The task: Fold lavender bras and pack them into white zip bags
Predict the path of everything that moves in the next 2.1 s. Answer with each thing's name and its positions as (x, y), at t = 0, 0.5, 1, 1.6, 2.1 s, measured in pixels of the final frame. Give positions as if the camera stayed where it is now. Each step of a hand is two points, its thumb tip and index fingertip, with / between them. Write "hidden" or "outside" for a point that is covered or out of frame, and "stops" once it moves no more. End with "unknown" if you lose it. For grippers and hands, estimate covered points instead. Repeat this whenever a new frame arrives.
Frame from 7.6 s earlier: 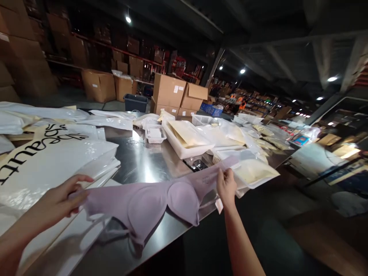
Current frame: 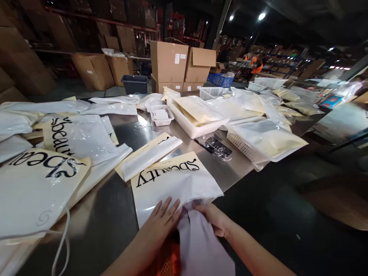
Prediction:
lavender bra: (198, 238) (183, 217) (189, 203) (186, 188) hidden
white zip bag with beauty logo: (173, 186) (175, 178) (182, 179) (179, 175) (176, 179)
left hand: (165, 221)/(183, 208) (162, 218)/(180, 203) (167, 210)/(188, 186) (161, 198)/(179, 172) (143, 215)/(163, 202)
right hand: (194, 203)/(190, 203) (188, 171)/(183, 172) (178, 186)/(178, 184) (190, 221)/(193, 232) (189, 198)/(188, 207)

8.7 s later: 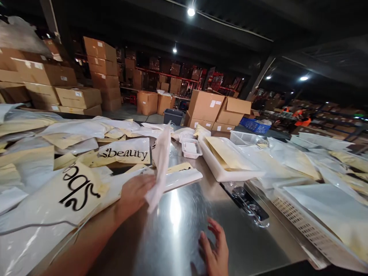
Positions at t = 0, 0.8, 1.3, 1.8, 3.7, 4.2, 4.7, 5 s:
white zip bag with beauty logo: (160, 165) (165, 221) (180, 210) (196, 238) hidden (179, 233) stops
lavender bra: hidden hidden hidden hidden (176, 236) (177, 244) (174, 243) (175, 245)
left hand: (146, 188)/(157, 183) (118, 239)/(126, 237) (236, 215)/(247, 213) (189, 268)/(190, 272) unknown
right hand: (204, 232)/(210, 219) (221, 253)/(214, 244) outside/(175, 257) (207, 260)/outside (190, 252)/(187, 228) (198, 244)/(203, 225) (194, 239)/(191, 220) (185, 221)/(174, 216)

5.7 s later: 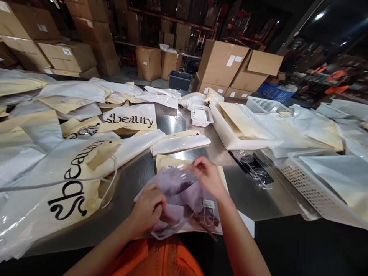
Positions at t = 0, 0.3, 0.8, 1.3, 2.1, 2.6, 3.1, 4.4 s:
clear plastic bra insert: (182, 172) (223, 148) (204, 175) (201, 184) hidden hidden hidden hidden
left hand: (158, 202)/(162, 208) (167, 186)/(168, 170) (182, 171)/(178, 166) (178, 169)/(178, 163) unknown
right hand: (193, 166)/(195, 168) (224, 151)/(232, 156) (225, 176)/(231, 172) (229, 185)/(234, 181) (208, 190)/(209, 180) (186, 195)/(182, 185) (231, 190)/(227, 191) (205, 223)/(198, 213)

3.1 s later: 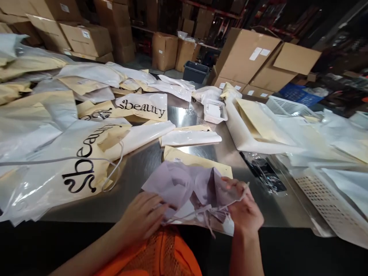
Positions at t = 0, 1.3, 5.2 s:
white zip bag with beauty logo: (195, 184) (195, 184) (208, 186)
left hand: (154, 213)/(164, 207) (174, 162)/(173, 152) (181, 202)/(200, 186)
right hand: (242, 192)/(236, 193) (210, 221)/(203, 209) unknown

